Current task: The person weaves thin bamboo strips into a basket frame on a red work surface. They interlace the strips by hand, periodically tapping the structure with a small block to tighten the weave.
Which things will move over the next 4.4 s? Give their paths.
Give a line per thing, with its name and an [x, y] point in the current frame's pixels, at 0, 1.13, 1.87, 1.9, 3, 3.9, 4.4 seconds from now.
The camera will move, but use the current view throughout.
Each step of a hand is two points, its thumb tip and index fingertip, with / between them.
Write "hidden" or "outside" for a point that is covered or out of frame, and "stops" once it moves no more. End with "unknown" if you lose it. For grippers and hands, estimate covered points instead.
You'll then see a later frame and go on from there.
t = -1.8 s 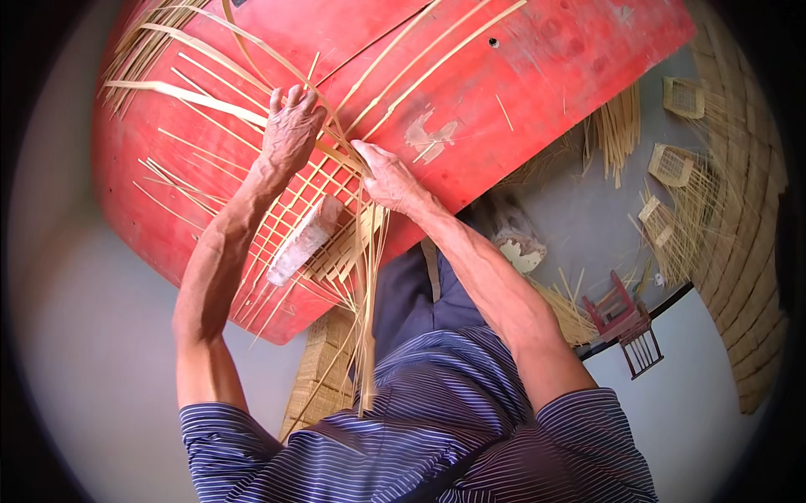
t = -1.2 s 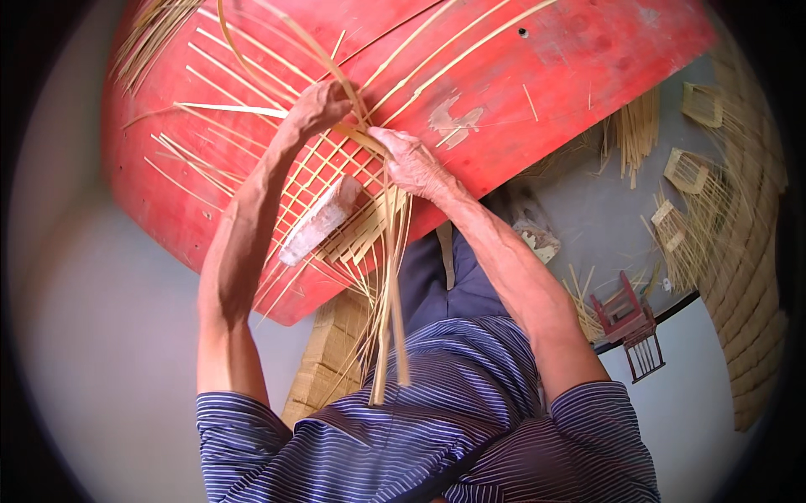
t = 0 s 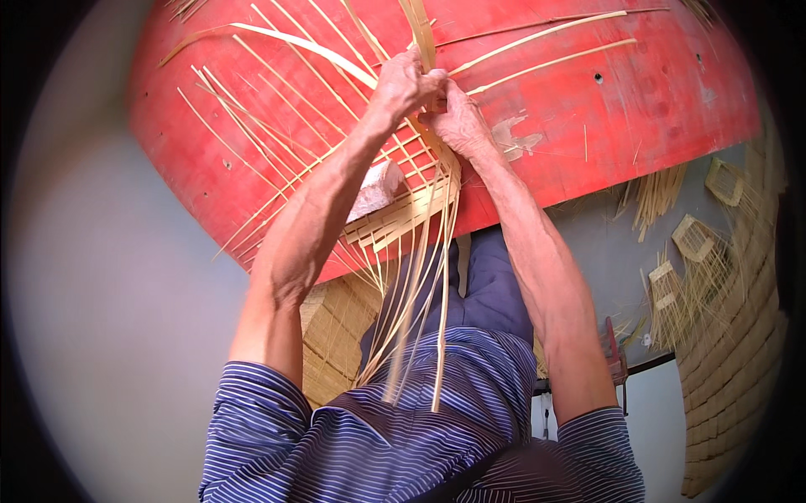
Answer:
woven bamboo basket frame: [405, 170] [400, 158] [396, 158] [395, 160] [395, 163] [389, 154] [398, 153]
left hand: [449, 71]/[431, 59] [454, 141]/[447, 121] [450, 133]/[449, 121] [449, 133]/[448, 121] [393, 95]/[401, 82] [411, 66]/[413, 61] [425, 65]/[435, 57]
right hand: [425, 113]/[433, 88] [459, 129]/[459, 117] [456, 138]/[455, 127] [455, 138]/[454, 128] [434, 145]/[435, 127] [426, 146]/[423, 122] [463, 98]/[458, 90]

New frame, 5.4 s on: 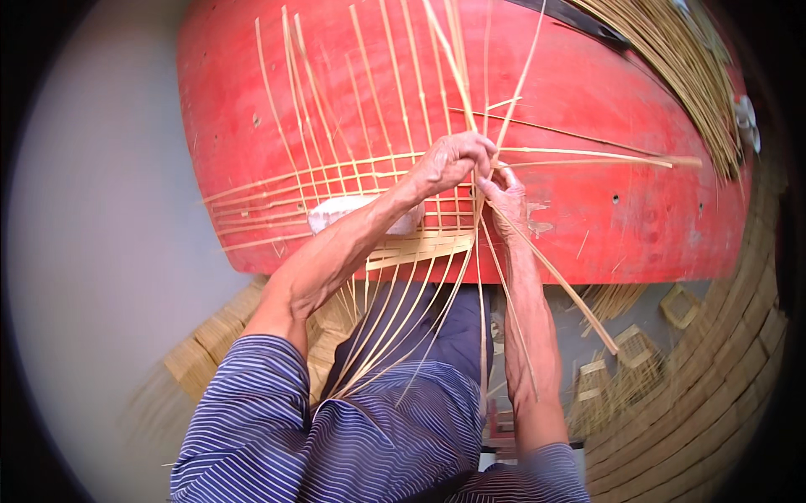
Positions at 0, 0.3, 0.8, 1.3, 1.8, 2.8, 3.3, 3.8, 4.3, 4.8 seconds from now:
woven bamboo basket frame: [435, 207] [424, 189] [425, 187] [441, 203] [435, 196] [426, 187] [426, 188] [431, 188] [435, 192] [439, 188]
left hand: [473, 165]/[484, 172] [481, 185]/[472, 163] [484, 186]/[474, 165] [499, 138]/[504, 130] [472, 113]/[448, 117] [465, 131]/[460, 117] [447, 121]/[455, 111] [484, 108]/[470, 93] [489, 104]/[495, 94] [498, 95]/[499, 76]
right hand: [479, 177]/[483, 160] [486, 178]/[487, 167] [488, 181]/[488, 170] [483, 180]/[483, 171] [466, 182]/[475, 154] [466, 184]/[474, 154] [468, 183]/[474, 155] [467, 186]/[475, 155] [538, 140]/[520, 133] [494, 107]/[487, 99]

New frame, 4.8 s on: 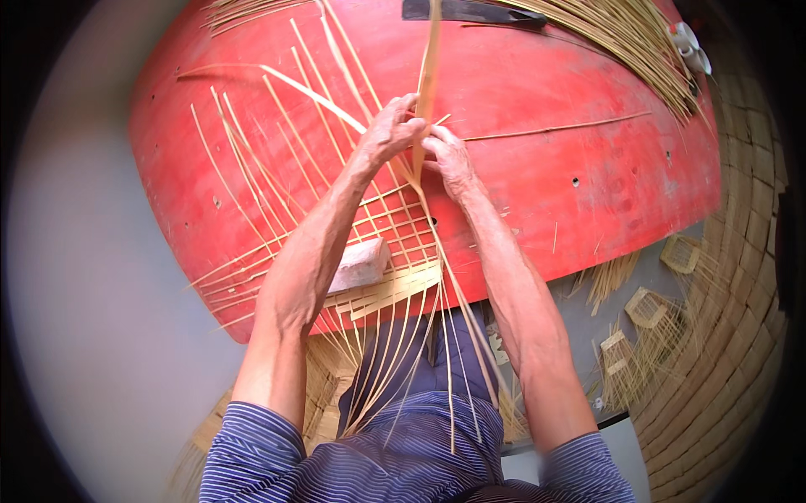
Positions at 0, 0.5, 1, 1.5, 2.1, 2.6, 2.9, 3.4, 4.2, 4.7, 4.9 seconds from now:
left hand: [424, 121]/[422, 100] [395, 160]/[406, 155] [427, 197]/[422, 176] [430, 193]/[426, 177] [414, 156]/[410, 145] [416, 140]/[425, 131] [396, 148]/[396, 143] [414, 122]/[398, 139] [335, 145]/[334, 127] [406, 123]/[393, 136] [390, 113]/[382, 116]
right hand: [423, 135]/[416, 127] [430, 168]/[429, 153] [436, 165]/[433, 165] [437, 188]/[439, 180] [434, 189]/[433, 182] [424, 196]/[427, 181] [433, 194]/[433, 182] [429, 198]/[427, 184] stops

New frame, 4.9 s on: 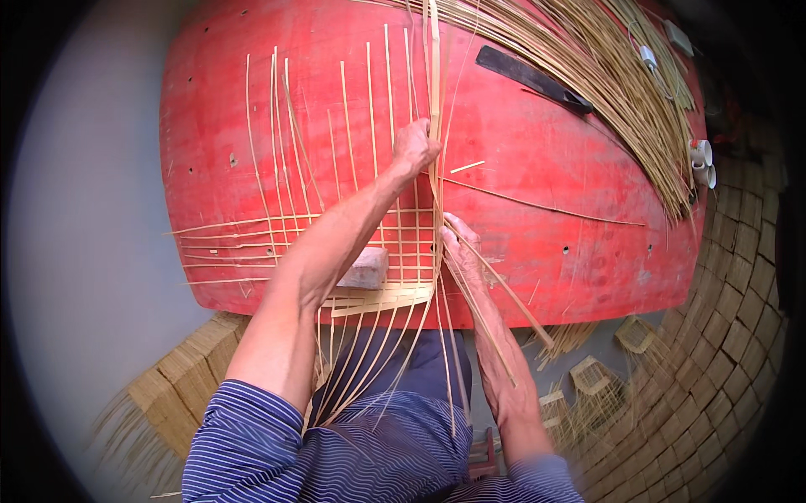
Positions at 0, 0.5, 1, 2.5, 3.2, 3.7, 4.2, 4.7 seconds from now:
left hand: [435, 140]/[426, 140] [334, 134]/[334, 129] [348, 182]/[334, 170] [442, 168]/[442, 157] [422, 175]/[427, 154] [386, 228]/[385, 197] [419, 213]/[417, 205] [437, 186]/[433, 190]

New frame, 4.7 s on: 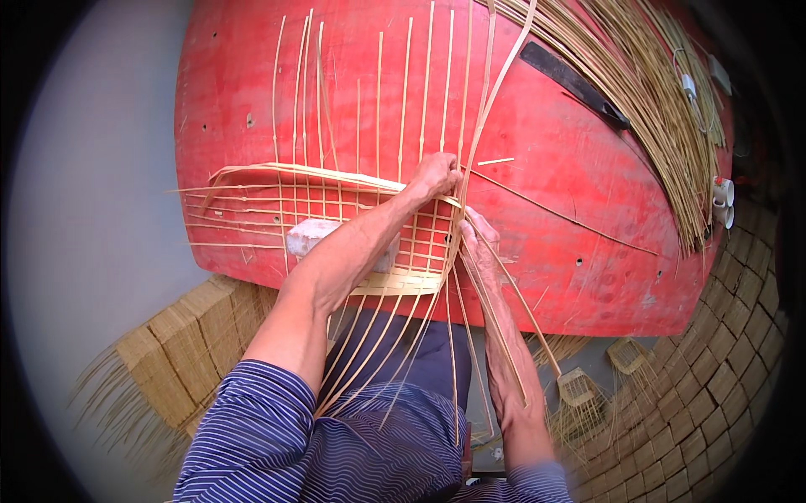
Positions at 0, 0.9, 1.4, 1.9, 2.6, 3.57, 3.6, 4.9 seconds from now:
left hand: [458, 174]/[452, 178] [453, 202]/[460, 200] [477, 191]/[472, 176] [444, 112]/[445, 111] [375, 182]/[359, 185] [369, 184]/[372, 190] [367, 183]/[371, 187] [375, 194]/[372, 186]
right hand: [464, 221]/[465, 206] [461, 218]/[462, 201] [473, 207]/[479, 212] [468, 209]/[472, 210] [458, 205]/[449, 194] stops

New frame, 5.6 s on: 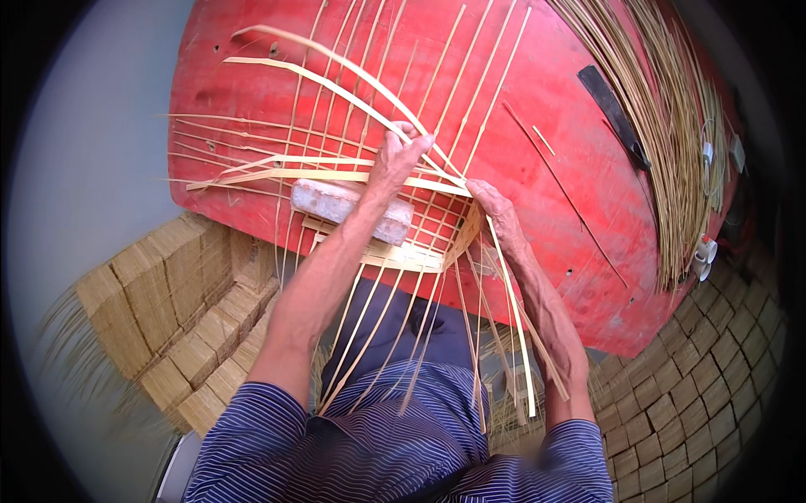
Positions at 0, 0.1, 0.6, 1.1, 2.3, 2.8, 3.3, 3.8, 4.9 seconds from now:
left hand: [428, 139]/[410, 126] [440, 126]/[426, 118] [491, 154]/[494, 148] [446, 163]/[439, 150] [456, 200]/[465, 200] [457, 194]/[446, 194] [450, 193]/[443, 196] [466, 197]/[470, 189] [386, 155]/[391, 147]
right hand: [477, 205]/[469, 184] [475, 206]/[467, 183] [477, 209]/[472, 185] [477, 204]/[473, 182] [475, 201]/[468, 182] [479, 196]/[469, 176] [478, 197]/[467, 176] [460, 201]/[456, 179] [469, 205]/[462, 180]

